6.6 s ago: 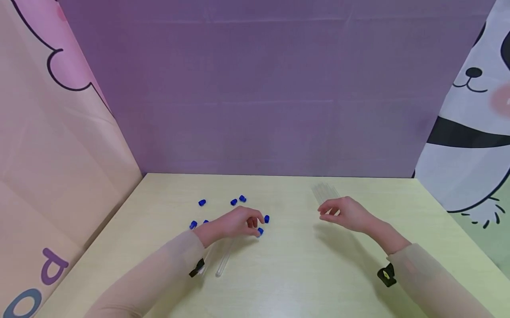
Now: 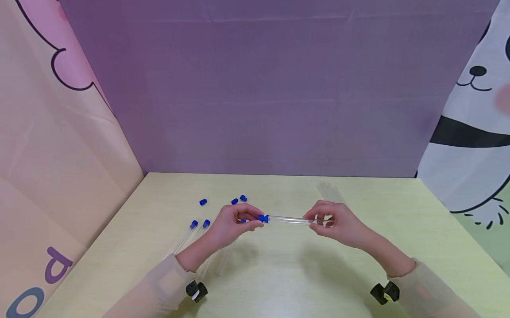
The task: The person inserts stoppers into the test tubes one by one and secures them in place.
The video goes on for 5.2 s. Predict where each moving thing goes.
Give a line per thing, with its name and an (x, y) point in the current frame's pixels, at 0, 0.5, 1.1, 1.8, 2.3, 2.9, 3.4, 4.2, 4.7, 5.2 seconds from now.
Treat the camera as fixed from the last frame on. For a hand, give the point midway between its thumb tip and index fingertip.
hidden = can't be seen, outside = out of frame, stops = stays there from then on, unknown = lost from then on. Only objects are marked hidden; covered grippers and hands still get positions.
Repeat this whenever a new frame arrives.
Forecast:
blue stopper: (262, 218) (263, 219) (263, 221) (265, 223) (265, 224) (265, 223) (268, 223) (271, 225) (279, 220) (282, 223)
clear test tube: (302, 220) (302, 221) (299, 223) (301, 225) (300, 225) (300, 226) (300, 233) (302, 236) (309, 240) (310, 244)
left hand: (256, 219) (255, 220) (255, 221) (259, 225) (259, 225) (258, 223) (261, 223) (259, 224) (251, 226) (239, 225)
right hand: (299, 223) (299, 224) (295, 227) (295, 229) (294, 228) (292, 229) (289, 236) (289, 238) (293, 237) (295, 240)

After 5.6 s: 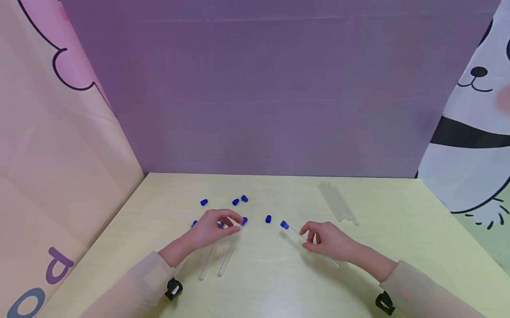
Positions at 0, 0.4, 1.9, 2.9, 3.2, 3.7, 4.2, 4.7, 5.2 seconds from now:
blue stopper: (269, 219) (269, 219) (269, 219) (269, 219) (269, 219) (269, 217) (267, 218) (265, 217) (257, 214)
clear test tube: (312, 246) (311, 247) (301, 254) stops
clear test tube with blue stopper: (211, 252) (211, 252) (211, 252) (214, 253) (217, 253) (225, 253) stops
left hand: (235, 224) (231, 222) (240, 221) (255, 217) (259, 216) (264, 218) (262, 222) (260, 219) (253, 216)
right hand: (295, 239) (294, 240) (287, 238) (304, 230) (309, 228) (319, 229) (325, 230) (324, 227) (326, 221)

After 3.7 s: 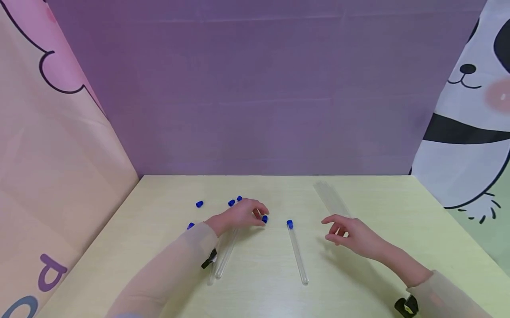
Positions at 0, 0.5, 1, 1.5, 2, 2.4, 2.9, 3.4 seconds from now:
blue stopper: (265, 218) (263, 219) (260, 217) (253, 216) (247, 217) (239, 216) (232, 218) (221, 219)
left hand: (260, 218) (258, 222) (256, 220) (249, 217) (242, 218) (235, 217) (228, 218) (218, 219)
right hand: (315, 229) (321, 230) (320, 226) (321, 220) (322, 213) (322, 208) (320, 204) (315, 198)

